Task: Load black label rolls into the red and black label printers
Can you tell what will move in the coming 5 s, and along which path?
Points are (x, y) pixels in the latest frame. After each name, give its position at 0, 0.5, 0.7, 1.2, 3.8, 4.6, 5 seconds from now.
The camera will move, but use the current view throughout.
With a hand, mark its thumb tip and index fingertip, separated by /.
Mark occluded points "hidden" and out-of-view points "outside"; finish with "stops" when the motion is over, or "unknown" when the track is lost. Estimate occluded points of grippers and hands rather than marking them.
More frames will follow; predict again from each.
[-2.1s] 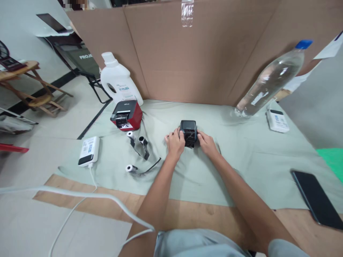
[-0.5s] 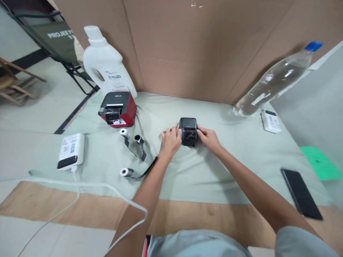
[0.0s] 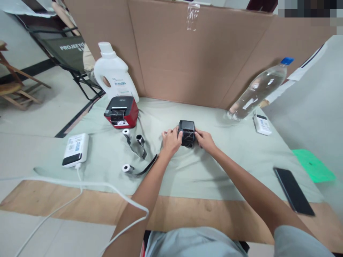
black label roll: (128, 168) (128, 168) (128, 168) (128, 168) (191, 126) (187, 127) (186, 126)
left hand: (181, 132)/(179, 128) (176, 130)/(179, 128) (174, 129)/(178, 128) (174, 128)/(177, 127) (175, 129)/(176, 124) (186, 138)/(185, 131) (186, 139)/(186, 133)
right hand: (195, 133)/(192, 129) (196, 132)/(192, 128) (195, 132)/(193, 127) (195, 117)/(191, 116) (194, 128)/(190, 125) (189, 125)/(186, 121) (189, 124)/(187, 123)

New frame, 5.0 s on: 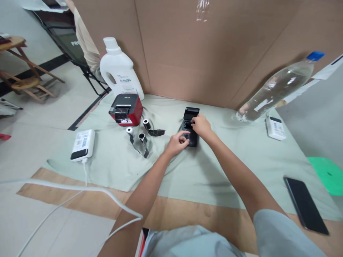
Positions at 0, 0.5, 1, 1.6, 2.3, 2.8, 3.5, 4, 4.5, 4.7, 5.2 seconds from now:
small black label printer: (189, 128) (189, 131) (190, 133) (227, 127) (253, 136) stops
red and black label printer: (126, 109) (126, 109) (126, 109) (126, 109) (126, 109) (125, 109) (194, 123) (194, 128) stops
left hand: (188, 140)/(190, 134) (187, 146)/(191, 145) (187, 147)/(192, 147) (187, 149)/(190, 151) (141, 111)/(143, 107) (113, 110)/(117, 111) (180, 121)/(184, 121) (182, 128)/(184, 128) (182, 127)/(178, 129) (178, 128)/(177, 134) (177, 128)/(176, 135)
right hand: (193, 124)/(191, 124) (195, 116)/(193, 112) (188, 127)/(190, 120) (219, 129)/(228, 116) (189, 118)/(191, 106) (128, 119)/(135, 108) (191, 134)/(203, 117) (193, 142)/(207, 125) (192, 142)/(207, 124) (198, 143)/(204, 124) (194, 126)/(190, 126)

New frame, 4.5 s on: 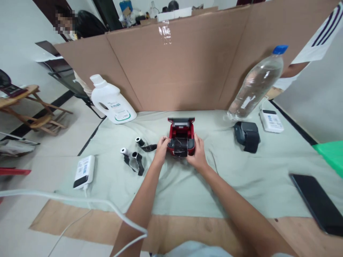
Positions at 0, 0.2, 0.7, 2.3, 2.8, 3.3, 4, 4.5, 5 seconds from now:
red and black label printer: (182, 140) (181, 138) (181, 139) (176, 138) (175, 140) (177, 135) (178, 140) (179, 136) (180, 136)
black label roll: (140, 142) (140, 142) (140, 142) (140, 142) (140, 142) (138, 139) (181, 130) (181, 132) (181, 137)
black label roll: (182, 137) (182, 137) (179, 132) (92, 163) (101, 165) (108, 167) stops
left hand: (171, 140)/(168, 142) (167, 141)/(167, 146) (166, 141)/(168, 148) (166, 141)/(169, 145) (167, 140)/(169, 147) (168, 140)/(171, 143) (166, 141)/(169, 145) (179, 150)/(179, 142) (179, 151)/(182, 148)
right hand: (184, 152)/(194, 132) (190, 152)/(192, 132) (183, 136)/(181, 136) (88, 165)/(89, 161) unknown

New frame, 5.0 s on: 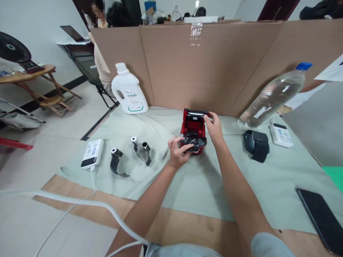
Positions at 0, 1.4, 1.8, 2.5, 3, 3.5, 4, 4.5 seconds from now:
small black label printer: (256, 144) (256, 144) (256, 144) (256, 144) (256, 144) (249, 143) (189, 139) (191, 140)
red and black label printer: (193, 133) (193, 136) (193, 137) (131, 119) stops
left hand: (189, 149)/(192, 146) (189, 145)/(184, 132) (185, 140)/(180, 129) (123, 120)/(124, 113) (129, 122)/(126, 110) (188, 192)/(194, 177) (189, 194)/(195, 179) (181, 141)/(182, 129)
right hand: (206, 115)/(207, 115) (202, 136)/(203, 128) (202, 147)/(202, 134) (132, 127)/(137, 113) (191, 127)/(193, 116) (239, 138)/(252, 131) (181, 137)/(191, 128) (196, 136)/(197, 130)

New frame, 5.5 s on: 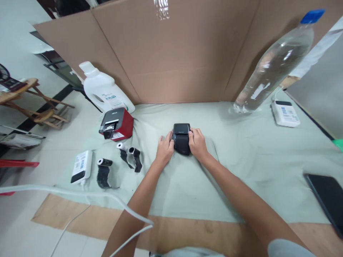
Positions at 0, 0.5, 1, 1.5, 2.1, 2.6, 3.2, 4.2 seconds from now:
small black label printer: (181, 138) (181, 137) (182, 135) (181, 134) (178, 130) (176, 133) (178, 140) (181, 132)
black label roll: hidden hidden (183, 129) (183, 126) (140, 129) (141, 133) stops
black label roll: (121, 147) (121, 147) (121, 147) (121, 147) (121, 147) (122, 146) (174, 112) (182, 128)
left hand: (172, 140)/(174, 131) (173, 136)/(173, 129) (175, 136)/(175, 129) (175, 136)/(175, 129) (175, 138)/(176, 131) (176, 136)/(175, 128) (175, 136)/(174, 128) (177, 142)/(182, 137)
right hand: (191, 131)/(187, 129) (192, 131)/(187, 128) (189, 124)/(186, 122) (184, 125)/(186, 123) (140, 126)/(137, 123) (115, 145)/(118, 141) (179, 118)/(179, 110) (187, 129)/(187, 125)

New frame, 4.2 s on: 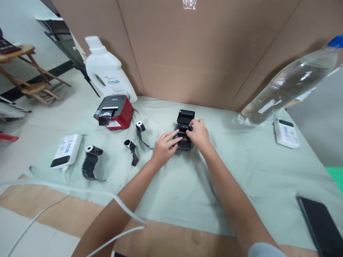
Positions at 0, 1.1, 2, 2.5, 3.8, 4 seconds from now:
small black label printer: (184, 133) (184, 128) (181, 132) (182, 130) (253, 132) (259, 140)
left hand: (176, 143)/(182, 139) (177, 143)/(183, 142) (178, 146)/(184, 146) (180, 154)/(187, 153) (189, 166)/(196, 161) (189, 166)/(196, 161)
right hand: (189, 131)/(189, 126) (188, 129)/(186, 126) (185, 131)/(183, 126) (173, 137)/(184, 122) (238, 131)/(257, 123) (246, 136)/(267, 131)

